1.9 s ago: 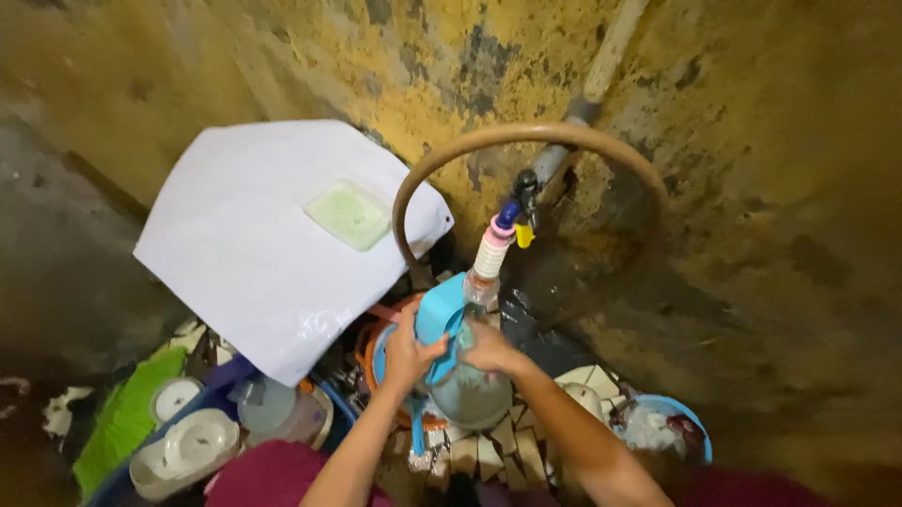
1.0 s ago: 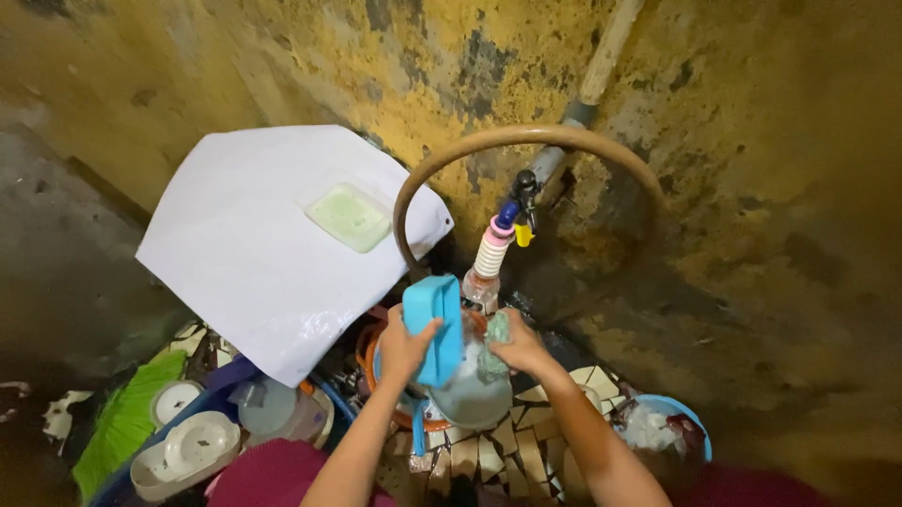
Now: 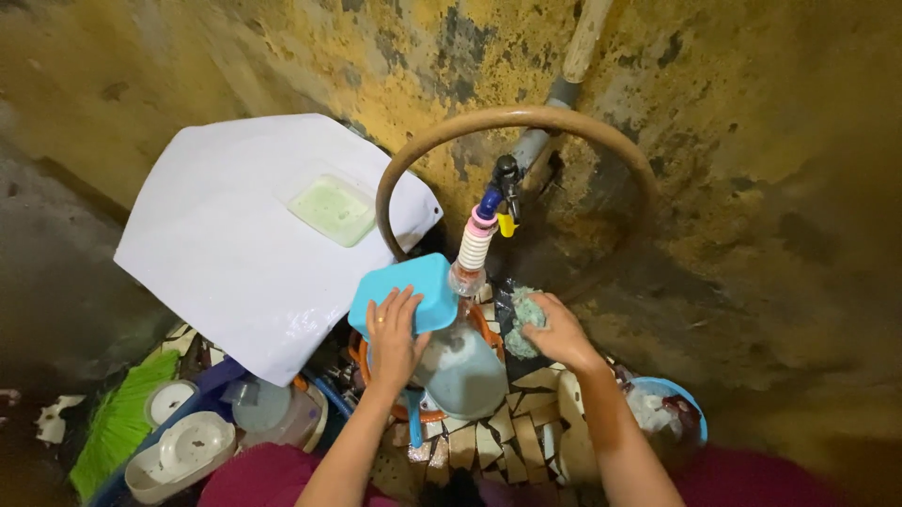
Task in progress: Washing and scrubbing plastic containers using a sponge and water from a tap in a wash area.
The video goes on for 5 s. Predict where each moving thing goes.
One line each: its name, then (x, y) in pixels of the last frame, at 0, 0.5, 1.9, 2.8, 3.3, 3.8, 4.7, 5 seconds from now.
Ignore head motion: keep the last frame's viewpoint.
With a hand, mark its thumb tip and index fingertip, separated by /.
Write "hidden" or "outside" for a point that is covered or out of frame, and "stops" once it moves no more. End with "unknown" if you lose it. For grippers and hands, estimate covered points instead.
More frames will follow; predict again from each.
blue divided plastic container: (404, 297) (366, 324) (389, 342) (389, 329) (399, 324) (391, 310) (402, 304) (394, 292)
green scrubbing sponge: (524, 321) (523, 318) (509, 335) (507, 332) (472, 320) (403, 326) (438, 307) (436, 327)
left hand: (428, 333)/(421, 296) (304, 306)/(310, 289) (328, 314)/(345, 287) (328, 283)/(355, 280) (340, 280)/(360, 297) (352, 274)/(348, 287) (371, 291)/(351, 285) (371, 292)/(338, 273)
right hand: (527, 327)/(528, 300) (523, 324)/(526, 299) (525, 355)/(505, 315) (524, 349)/(497, 304) (464, 343)/(473, 296) (405, 352)/(386, 337) (432, 326)/(446, 329) (433, 337)/(430, 319)

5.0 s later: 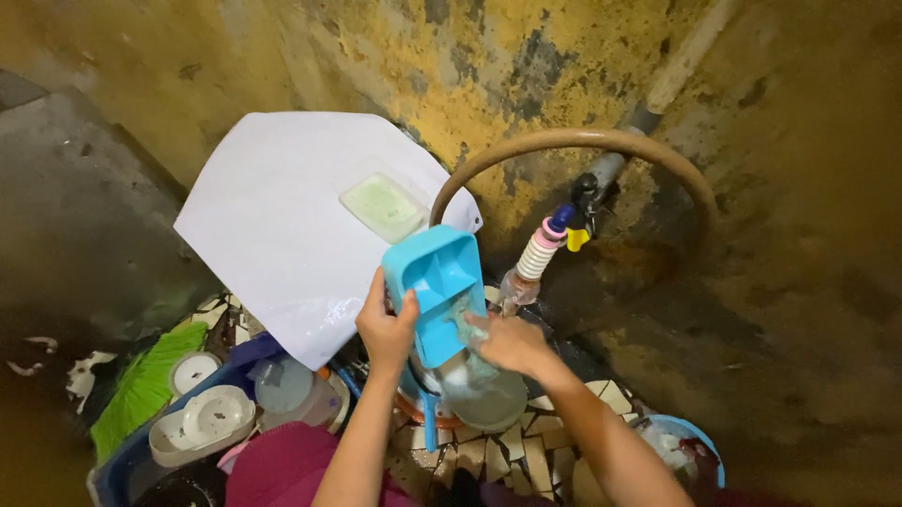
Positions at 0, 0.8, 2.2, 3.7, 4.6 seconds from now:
blue divided plastic container: (435, 293) (418, 294) (395, 293) (439, 287) (451, 294)
green scrubbing sponge: (472, 332) (450, 345) (455, 329) (448, 349) (464, 335)
left hand: (415, 290)/(383, 267) (380, 273)/(352, 268) (363, 318)/(327, 273) (396, 326)/(420, 279) (415, 314)/(443, 282)
right hand: (469, 342)/(466, 324) (449, 370)/(442, 340) (451, 321)/(459, 311) (424, 335)/(451, 297) (460, 345)/(464, 339)

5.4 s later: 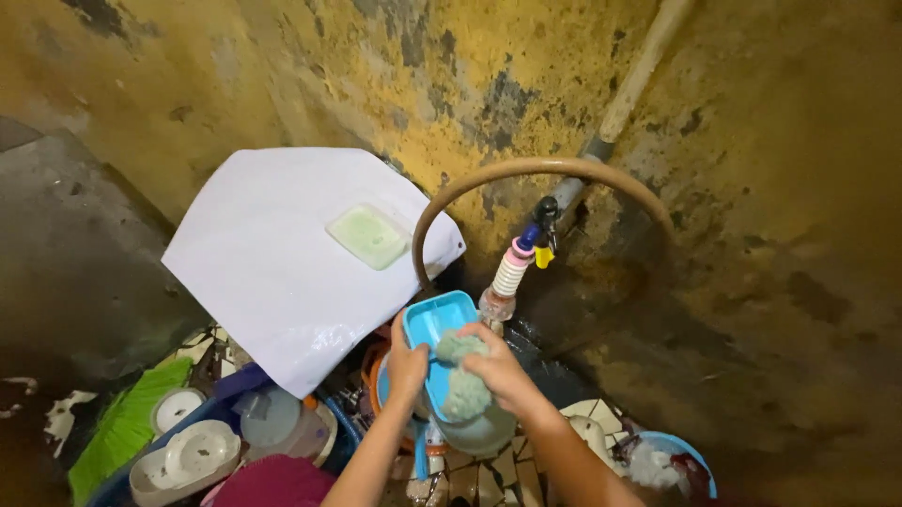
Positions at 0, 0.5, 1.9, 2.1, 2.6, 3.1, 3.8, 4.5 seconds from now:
blue divided plastic container: (443, 349) (472, 355) (472, 348) (463, 353) (424, 316) (401, 337) (424, 344) (421, 347)
green scrubbing sponge: (462, 375) (582, 261) (549, 242) (549, 245) (565, 238) (590, 256) (601, 290) (502, 340)
black tap handle: (548, 225) (548, 225) (526, 225) (526, 228) (543, 206) (565, 216) (573, 221) (573, 221)
left hand: (424, 350)/(403, 309) (450, 319)/(426, 309) (466, 341)/(419, 335) (458, 349)/(414, 337) (427, 344)/(415, 296) (366, 338)/(339, 286) (392, 348)/(377, 297) (388, 350)/(368, 300)
right hand: (467, 365)/(457, 334) (546, 248)/(542, 189) (500, 244)/(514, 217) (499, 243)/(512, 218) (548, 229)/(541, 199) (582, 235)/(550, 199) (582, 271)/(594, 267) (481, 349)/(484, 341)

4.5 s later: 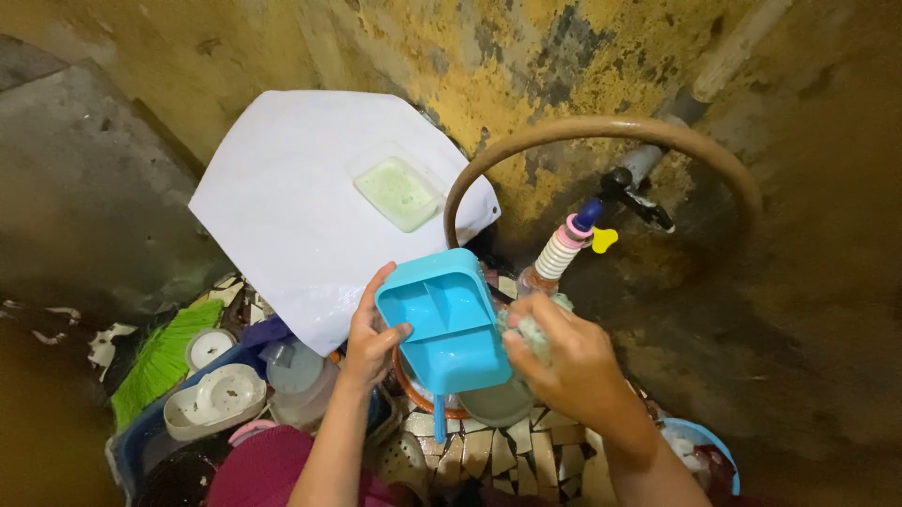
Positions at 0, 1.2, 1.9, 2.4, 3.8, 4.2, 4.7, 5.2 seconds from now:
blue divided plastic container: (444, 321) (443, 328) (423, 312) (426, 311) (438, 317) (441, 322) stops
green scrubbing sponge: (536, 330) (460, 336) (492, 331) (472, 338) (447, 360) (451, 359) stops
left hand: (410, 322)/(392, 267) (434, 319)/(414, 274) (390, 300)/(370, 257) (394, 302)/(375, 258) (409, 315)/(386, 267) (417, 324)/(403, 274) (414, 327)/(404, 277) (415, 335)/(406, 282)
right hand: (510, 337)/(515, 329) (448, 346)/(455, 308) (474, 339)/(484, 313) (449, 337)/(453, 305) (456, 317)/(460, 314) (454, 319)/(453, 315) (453, 329)/(454, 314) (443, 340)/(464, 337)

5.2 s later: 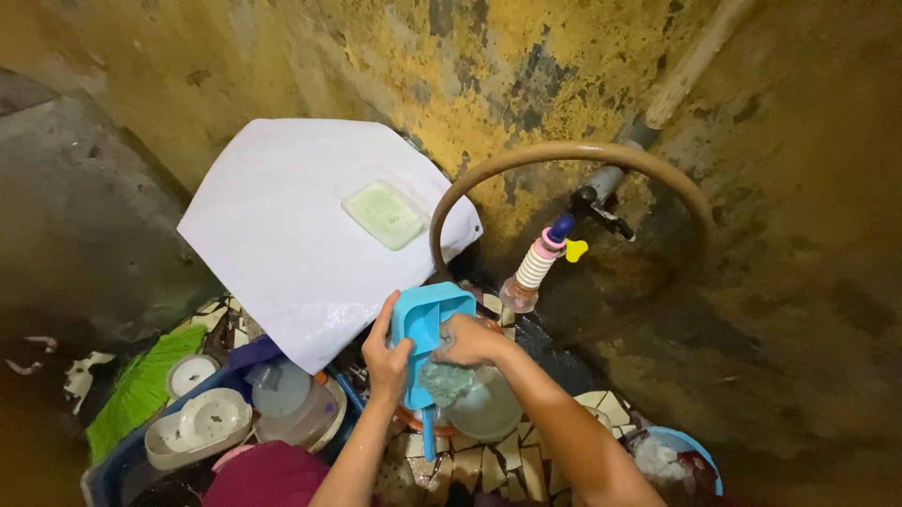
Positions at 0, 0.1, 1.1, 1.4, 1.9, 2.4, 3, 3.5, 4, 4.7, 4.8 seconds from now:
blue divided plastic container: (430, 339) (430, 340) (426, 344) (413, 322) (421, 321) (436, 314) (418, 331) (430, 328) stops
green scrubbing sponge: (447, 375) (446, 376) (446, 375) (443, 343) (475, 345) (506, 346) (500, 370) (501, 374) (501, 377) (496, 360) (502, 351)
left hand: (405, 351)/(395, 299) (407, 351)/(396, 297) (404, 350)/(389, 299) (381, 313)/(350, 283) (388, 307)/(372, 281) (432, 315)/(405, 286) (366, 314)/(362, 276) (383, 298)/(379, 269) (367, 288)/(397, 290) (384, 285)/(378, 283) (384, 282)/(380, 280)
right hand: (432, 356)/(452, 352) (436, 349)/(451, 352) (443, 352)/(430, 345) (433, 366)/(428, 337) (476, 357)/(467, 331) (506, 352)/(507, 332) (501, 387)/(485, 368) (504, 381)/(489, 367) (502, 387)/(486, 373) (511, 343)/(480, 332) (520, 339)/(493, 328)

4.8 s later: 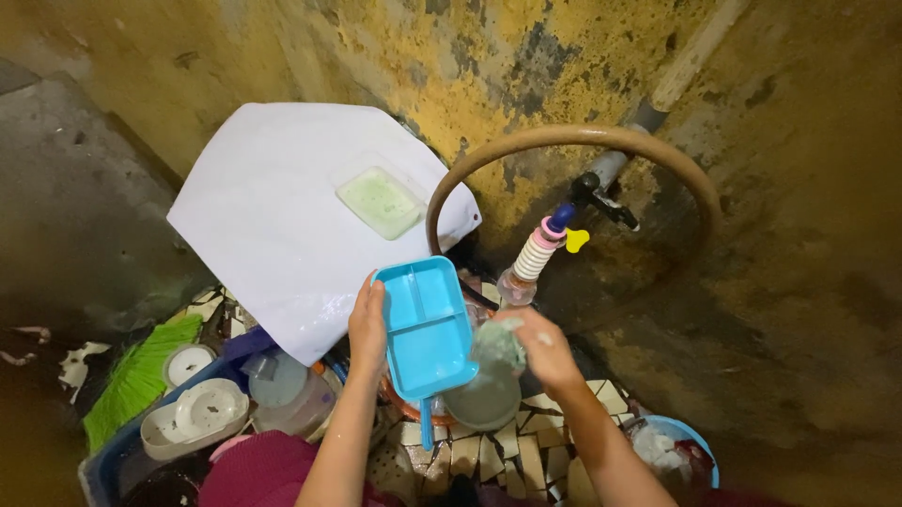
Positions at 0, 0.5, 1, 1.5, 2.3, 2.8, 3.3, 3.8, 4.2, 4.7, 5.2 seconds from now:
blue divided plastic container: (426, 328) (425, 334) (425, 293) (422, 298) (455, 342) (447, 342) (478, 351) (474, 348) (470, 345) (462, 349) (455, 348)
green scrubbing sponge: (499, 345) (495, 320) (499, 321) (489, 318) (524, 341) (515, 328) (533, 311) (529, 303) (525, 321) (498, 332) (498, 357)
left hand: (377, 275)/(374, 272) (378, 281)/(386, 278) (437, 325)/(408, 282) (443, 323)/(414, 283) (479, 355)/(443, 325) (483, 350)/(456, 320) (492, 367)/(441, 285) (493, 352)/(436, 280) (486, 338)/(428, 287) (480, 345)/(418, 289) (473, 343)/(407, 290)
right hand: (517, 333)/(490, 322) (508, 304)/(506, 289) (511, 303)/(515, 289) (502, 308)/(511, 288) (524, 327)/(532, 323) (476, 343)/(515, 306) (495, 317)/(499, 296) (491, 338)/(532, 291) (503, 319)/(522, 304) (498, 349)/(501, 337) (499, 371)/(493, 362)

